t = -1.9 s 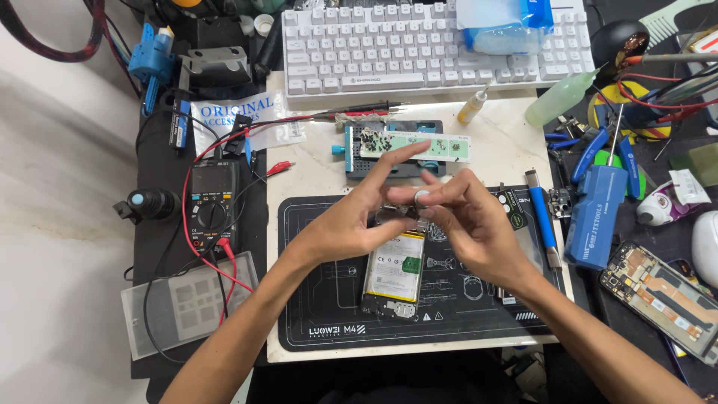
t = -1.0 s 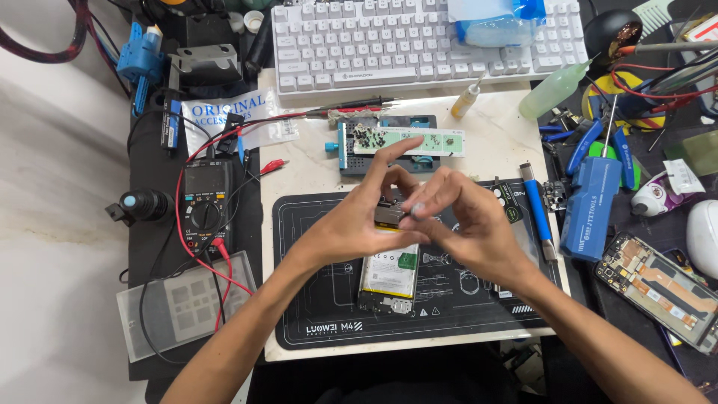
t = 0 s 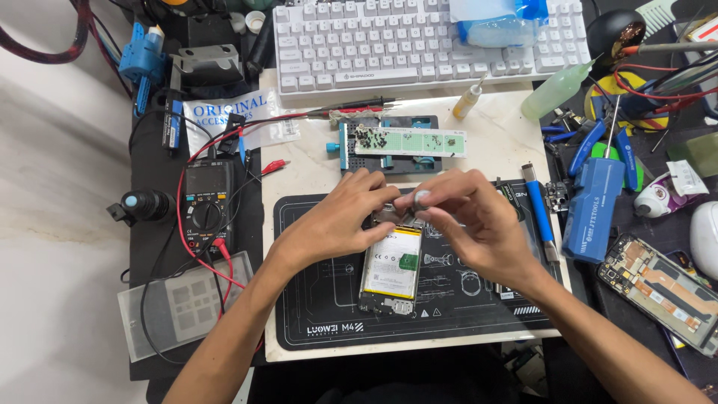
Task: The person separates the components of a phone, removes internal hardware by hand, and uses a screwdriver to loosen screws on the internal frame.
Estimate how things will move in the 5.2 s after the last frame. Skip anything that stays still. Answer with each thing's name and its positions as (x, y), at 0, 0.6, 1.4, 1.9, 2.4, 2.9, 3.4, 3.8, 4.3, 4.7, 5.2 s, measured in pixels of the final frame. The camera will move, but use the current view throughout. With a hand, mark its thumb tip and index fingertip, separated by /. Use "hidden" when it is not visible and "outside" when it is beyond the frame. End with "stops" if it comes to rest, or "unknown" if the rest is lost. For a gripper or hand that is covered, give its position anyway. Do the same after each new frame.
black precision screwdriver with silver cap: (415, 204) (492, 145) (490, 145) (432, 184) (410, 179) (405, 175) (398, 174) (403, 173) (398, 179) (398, 181) (409, 170)
left hand: (390, 231)/(396, 201) (392, 153)/(387, 145) (383, 140)/(403, 129) (364, 153)/(379, 133) (376, 174)/(389, 139) (392, 186)/(403, 136) (405, 201)/(395, 112) (381, 199)/(379, 103) (364, 207)/(382, 116) (367, 189)/(380, 152) (394, 200)/(385, 188)
right hand: (427, 217)/(426, 200) (506, 149)/(534, 135) (502, 151)/(525, 135) (442, 192)/(453, 170) (422, 185)/(430, 168) (401, 179)/(421, 165) (413, 178)/(415, 168) (410, 170)/(419, 154) (407, 185)/(410, 167) (396, 197)/(413, 173) (423, 178)/(428, 155)

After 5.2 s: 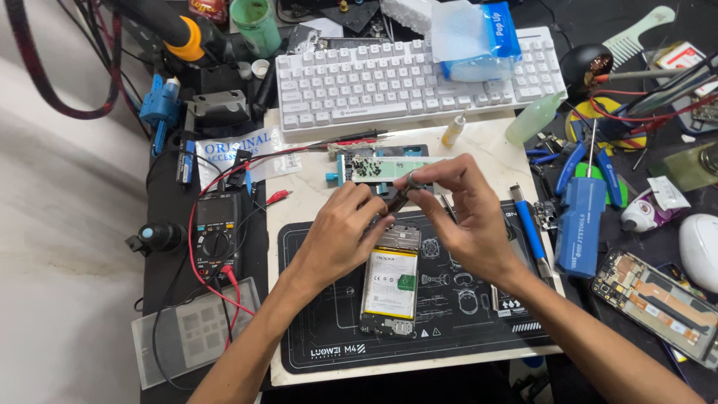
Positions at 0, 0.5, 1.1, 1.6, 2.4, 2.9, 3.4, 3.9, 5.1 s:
black precision screwdriver with silver cap: (402, 194) (518, 128) (519, 128) (455, 170) (393, 199) (392, 202) (389, 202) (388, 201) (381, 212)
left hand: (391, 222)/(382, 212) (387, 179)/(376, 171) (389, 162)/(412, 151) (376, 170)/(396, 144) (369, 202)/(381, 161) (372, 208)/(381, 166) (374, 218)/(391, 172) (378, 222)/(400, 176) (346, 210)/(361, 152)
right hand: (415, 200)/(418, 180) (537, 121)/(573, 100) (535, 118)/(562, 96) (470, 165)/(485, 144) (406, 207)/(406, 189) (405, 209)/(407, 193) (382, 212)/(400, 199) (388, 213)/(395, 199) (379, 231)/(391, 206)

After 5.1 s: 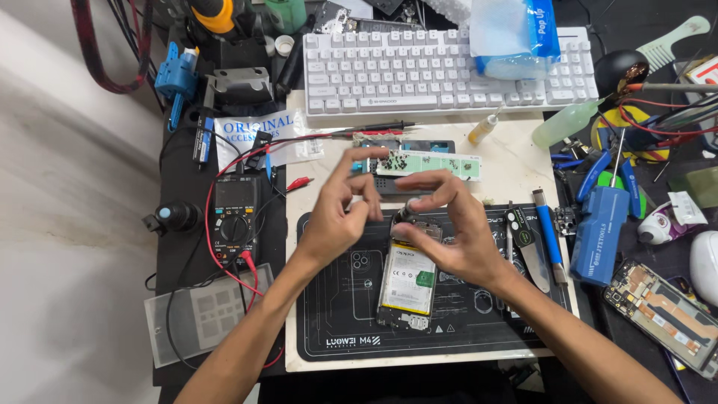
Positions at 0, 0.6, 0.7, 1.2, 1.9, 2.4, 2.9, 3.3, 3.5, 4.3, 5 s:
black precision screwdriver with silver cap: (405, 212) (407, 200) (413, 196) (433, 185) (541, 134) (554, 130) (464, 205) (492, 215) (491, 216) (508, 207) (504, 206)
left hand: (366, 207)/(387, 148) (387, 220)/(391, 208) (389, 223)/(392, 209) (397, 229)/(393, 219) (397, 197)/(404, 193) (403, 157)/(427, 143) (399, 200)/(415, 188) (406, 249)/(420, 215) (425, 241)/(447, 215) (431, 244)/(463, 218) (432, 243)/(455, 218)
right hand: (401, 231)/(417, 207) (414, 210)/(415, 189) (423, 201)/(428, 182) (445, 190)/(454, 167) (555, 128)/(591, 100) (570, 123)/(605, 97) (471, 211)/(483, 188) (506, 215)/(525, 196) (504, 216)/(522, 198) (516, 207)/(534, 186) (513, 207)/(530, 186)

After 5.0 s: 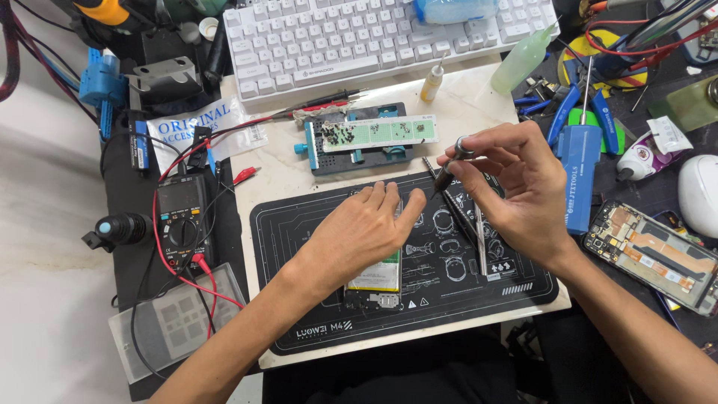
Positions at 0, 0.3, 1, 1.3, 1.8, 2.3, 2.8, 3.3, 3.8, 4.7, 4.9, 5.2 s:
black precision screwdriver with silver cap: (449, 169) (444, 175) (449, 171) (445, 175) (450, 181) (444, 201) (439, 206) (441, 190) (476, 168) (461, 182) (445, 190) (438, 187)
opened phone with white and yellow battery: (375, 264) (375, 263) (368, 255) (368, 255) (368, 255) (368, 255) (368, 255) (368, 255) (375, 249) (367, 227) stops
gray metal motherboard cover plate: hidden hidden hidden (307, 198) (256, 269) stops
left hand: (391, 217)/(408, 189) (393, 216)/(408, 185) (335, 216)/(338, 185) (301, 214)/(310, 190) (212, 304)/(208, 273) outside outside/(271, 386) (383, 362)/(402, 312) (348, 270)/(410, 247) (360, 260)/(351, 204) (361, 258)/(353, 198) (378, 255)/(361, 188)
right hand: (459, 170)/(471, 144) (454, 174)/(466, 148) (461, 167)/(476, 145) (456, 172)/(470, 148) (462, 177)/(473, 153) (456, 193)/(461, 169) (453, 195)/(453, 169) (454, 184)/(461, 160) (488, 162)/(502, 136) (475, 179)/(490, 157) (453, 194)/(465, 173) (450, 192)/(461, 173)

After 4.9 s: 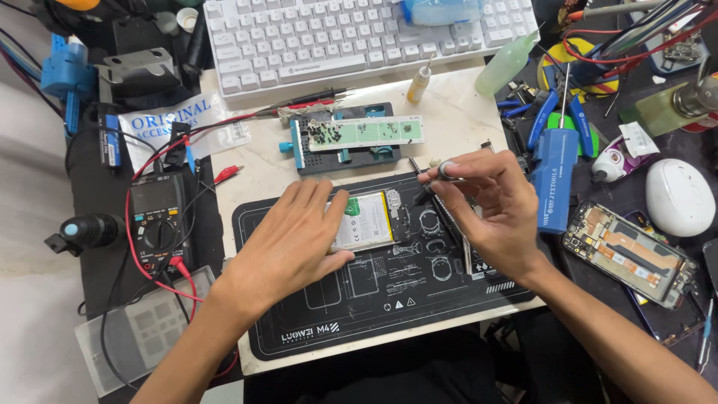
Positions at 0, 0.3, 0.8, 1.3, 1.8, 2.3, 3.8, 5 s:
black precision screwdriver with silver cap: (432, 186) (425, 184) (419, 192) (414, 184) (411, 183) (406, 198) (435, 164) (443, 166)
left hand: (347, 257)/(339, 195) (364, 253)/(348, 185) (405, 213)/(419, 161) (410, 207)/(414, 159) (405, 210)/(400, 125) (366, 200)/(385, 119) (404, 210)/(400, 192) (403, 200)/(397, 191)
right hand: (440, 191)/(452, 169) (437, 188)/(449, 169) (414, 198)/(439, 186) (419, 193)/(423, 184) (422, 194)/(425, 179) (410, 210)/(428, 183) (447, 162)/(465, 138) (460, 160)/(483, 139)

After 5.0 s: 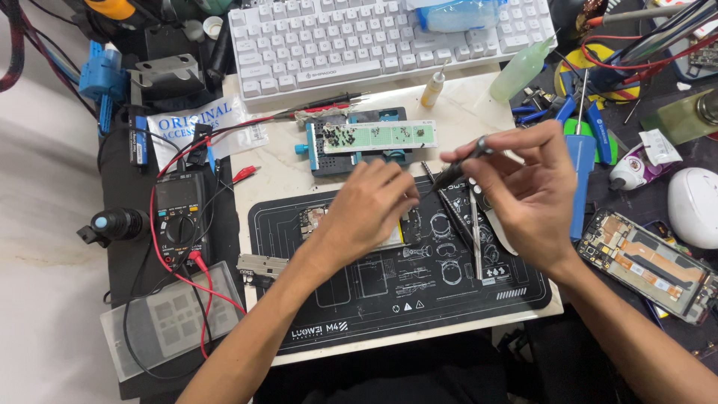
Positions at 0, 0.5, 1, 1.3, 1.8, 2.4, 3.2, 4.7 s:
black precision screwdriver with silver cap: (455, 169) (459, 166) (430, 183) (418, 182) (411, 185) (400, 187) stops
left hand: (416, 203)/(409, 194) (356, 144)/(374, 125) (382, 197)/(381, 189) (385, 205)/(385, 196) (388, 206)/(385, 197) (391, 207)/(385, 198) stops
right hand: (472, 164)/(495, 143) (474, 164)/(497, 144) (441, 186)/(457, 170) (433, 185)/(447, 169) (413, 191)/(432, 174) (392, 191)/(413, 173) (409, 186)/(416, 175) (411, 188)/(413, 177)

